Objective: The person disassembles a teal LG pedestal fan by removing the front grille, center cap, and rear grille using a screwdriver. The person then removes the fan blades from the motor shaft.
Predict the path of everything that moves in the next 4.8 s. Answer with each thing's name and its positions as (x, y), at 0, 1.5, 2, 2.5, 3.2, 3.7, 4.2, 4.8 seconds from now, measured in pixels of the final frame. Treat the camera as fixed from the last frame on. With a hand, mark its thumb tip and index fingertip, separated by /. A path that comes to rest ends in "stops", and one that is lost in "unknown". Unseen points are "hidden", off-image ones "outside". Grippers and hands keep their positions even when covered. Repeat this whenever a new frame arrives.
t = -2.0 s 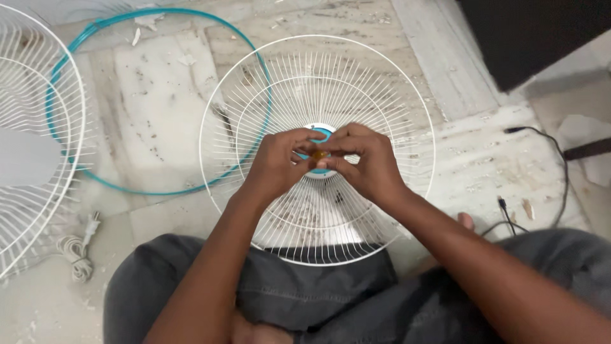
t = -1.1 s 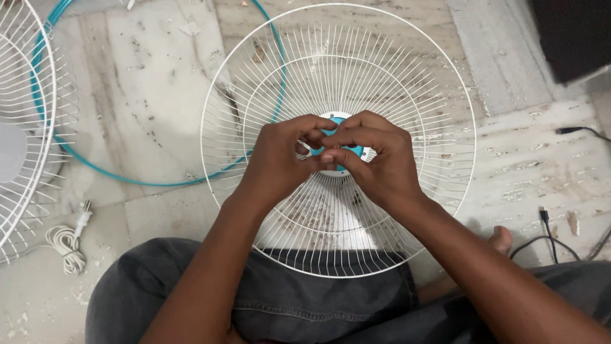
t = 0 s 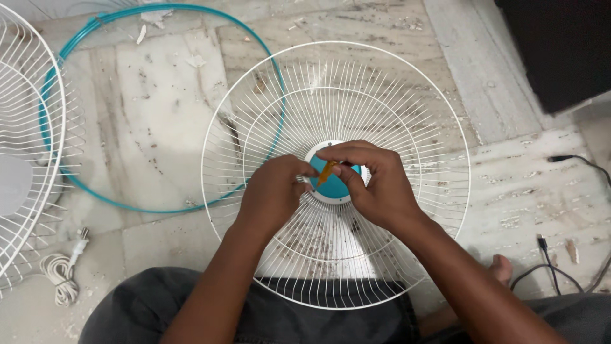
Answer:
yellow-handled screwdriver: (327, 172) (324, 153) (315, 168) (318, 164) (361, 131) (358, 132) (355, 134) (341, 131)
left hand: (311, 189)/(312, 174) (221, 133)/(216, 127) (189, 145)/(187, 142) (177, 140)/(177, 132) (324, 192)/(322, 145) (317, 226)/(323, 144) stops
right hand: (334, 168)/(321, 156) (348, 134)/(342, 122) (327, 148)/(322, 136) (328, 146)/(326, 132) (353, 133)/(366, 122) (348, 137)/(359, 123) (344, 138)/(355, 122) (332, 132)/(336, 122)

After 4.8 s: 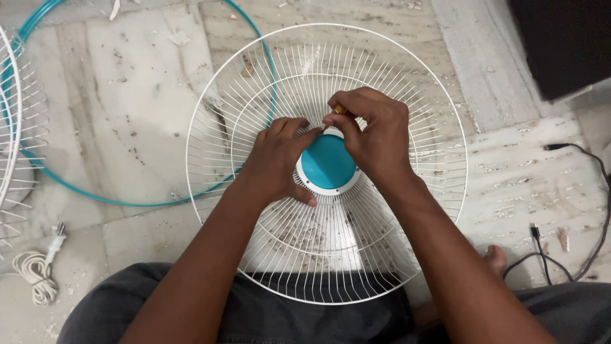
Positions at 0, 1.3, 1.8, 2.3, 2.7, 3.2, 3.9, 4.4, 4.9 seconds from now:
yellow-handled screwdriver: (337, 112) (331, 113) (334, 109) (334, 106) (343, 107) (348, 104) (323, 110) (321, 119) (325, 114)
left hand: (310, 210)/(320, 131) (318, 121)/(324, 103) (338, 124)/(326, 112) (326, 121)/(325, 105) (322, 123)/(328, 110) (322, 132)/(327, 125) (240, 91)/(240, 78) (155, 129)/(154, 123) (169, 134)/(171, 128)
right hand: (328, 113)/(332, 102) (337, 109)/(323, 90) (326, 118)/(336, 97) (331, 113)/(326, 94) (353, 101)/(337, 80) (363, 96)/(343, 77) (336, 99)/(321, 80) (333, 108)/(318, 89) (336, 108)/(321, 91)

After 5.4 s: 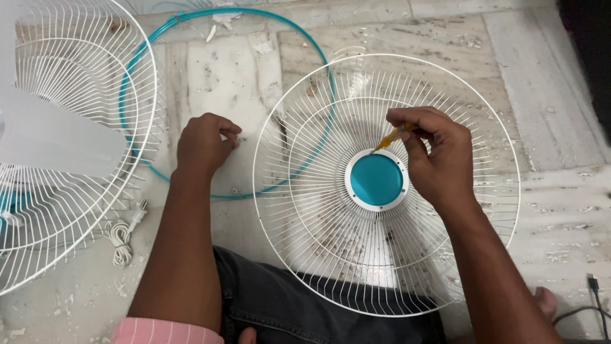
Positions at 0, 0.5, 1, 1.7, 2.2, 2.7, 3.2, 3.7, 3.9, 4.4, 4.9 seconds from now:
yellow-handled screwdriver: (390, 139) (402, 139) (428, 157) (436, 165) (433, 167) (430, 169) (428, 170) (425, 171) (424, 171) (419, 172) (429, 164)
left hand: (234, 143)/(239, 132) (350, 145)/(349, 134) (398, 217)/(403, 177) (394, 220)/(404, 180) (393, 220)/(405, 180) (393, 221)/(406, 181) (394, 223)/(406, 179) (399, 179)/(406, 167) (410, 172)/(413, 160) (418, 186)/(408, 167) (403, 188)/(410, 177)
right hand: (402, 132)/(391, 116) (404, 129)/(413, 108) (410, 162)/(432, 152) (418, 168)/(440, 159) (415, 173)/(436, 164) (414, 176)/(427, 163) (414, 179)/(413, 155) (414, 180)/(415, 160) (428, 169)/(419, 147) (403, 189)/(415, 164) (418, 172)/(415, 148)

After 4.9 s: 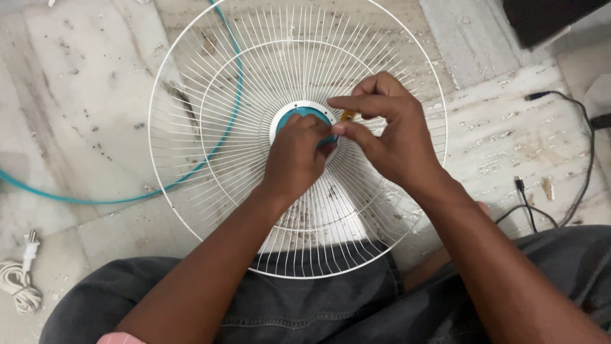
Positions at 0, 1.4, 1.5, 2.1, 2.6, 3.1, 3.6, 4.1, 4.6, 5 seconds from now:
yellow-handled screwdriver: (347, 118) (343, 121) (342, 124) (343, 125) (346, 123) (345, 122) (324, 122) (324, 123) (331, 120) (327, 106)
left hand: (331, 147)/(336, 134) (137, 115)/(125, 105) (136, 127)/(127, 118) (139, 139)/(130, 128) (137, 120)/(125, 109) (276, 141)/(275, 130) (285, 180)/(289, 166) (295, 166)/(284, 164) stops
right hand: (338, 129)/(328, 104) (346, 109)/(335, 88) (344, 109)/(333, 90) (343, 110)/(333, 91) (343, 108)/(342, 78) (335, 104)/(336, 96) (323, 118)/(330, 97) (319, 125)/(325, 103) (322, 129)/(325, 108) (329, 112)/(335, 92)

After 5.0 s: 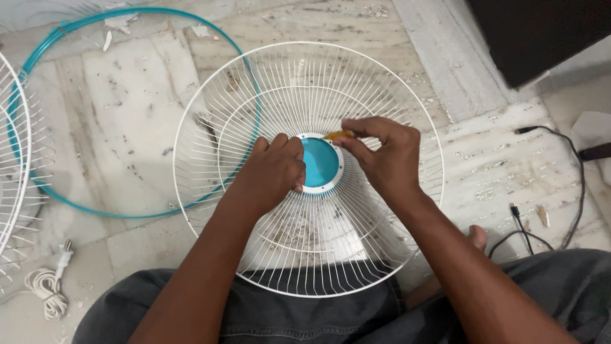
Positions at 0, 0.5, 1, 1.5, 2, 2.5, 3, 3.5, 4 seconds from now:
white wire front fan grille: (308, 168) (306, 164) (304, 166) (309, 164) (287, 111) (283, 117) (282, 139) (319, 137) (341, 128)
round teal center cap: (317, 163) (317, 163) (317, 163) (317, 163) (317, 163) (345, 159) (503, 86) (390, 140) (381, 147)
yellow-handled screwdriver: (336, 136) (342, 128) (456, 129) (439, 146) (423, 188) (465, 161) (517, 128) (452, 164) (436, 174)
left hand: (301, 188)/(293, 186) (300, 185)/(293, 181) (272, 167)/(270, 151) (189, 156)/(196, 165) (125, 154)/(154, 148) (120, 156)/(151, 153) (139, 155)/(161, 154) (195, 153)/(209, 151) (243, 157)/(245, 160)
right hand: (337, 141)/(343, 124) (343, 130)/(352, 113) (431, 127)/(445, 126) (423, 142)/(418, 151) (429, 124)/(402, 125) (344, 178)/(347, 162) (494, 102)/(506, 107) (414, 148)/(414, 146) (408, 148)/(404, 149)

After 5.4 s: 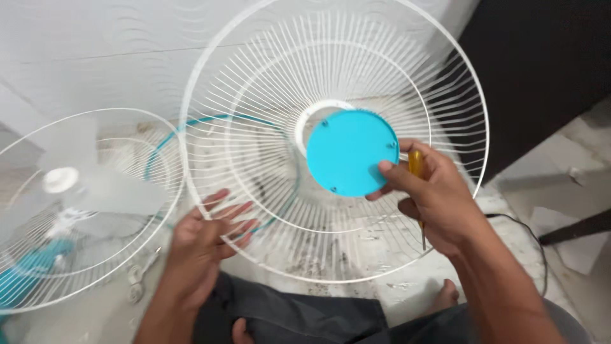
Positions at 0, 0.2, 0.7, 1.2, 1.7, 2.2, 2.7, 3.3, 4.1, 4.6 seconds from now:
white wire front fan grille: (332, 134) (244, 145) outside outside outside outside outside outside stops
round teal center cap: (352, 153) (279, 147) outside outside outside outside outside outside outside outside
yellow-handled screwdriver: (417, 182) (356, 166) (5, 313) outside outside outside outside outside (142, 281) (230, 245)
left hand: (229, 223)/(228, 196) (131, 250)/(139, 220) outside outside outside unknown
right hand: (380, 164)/(379, 154) (308, 162)/(315, 143) outside outside outside outside outside outside (109, 279)/(111, 256) (208, 245)/(211, 230)

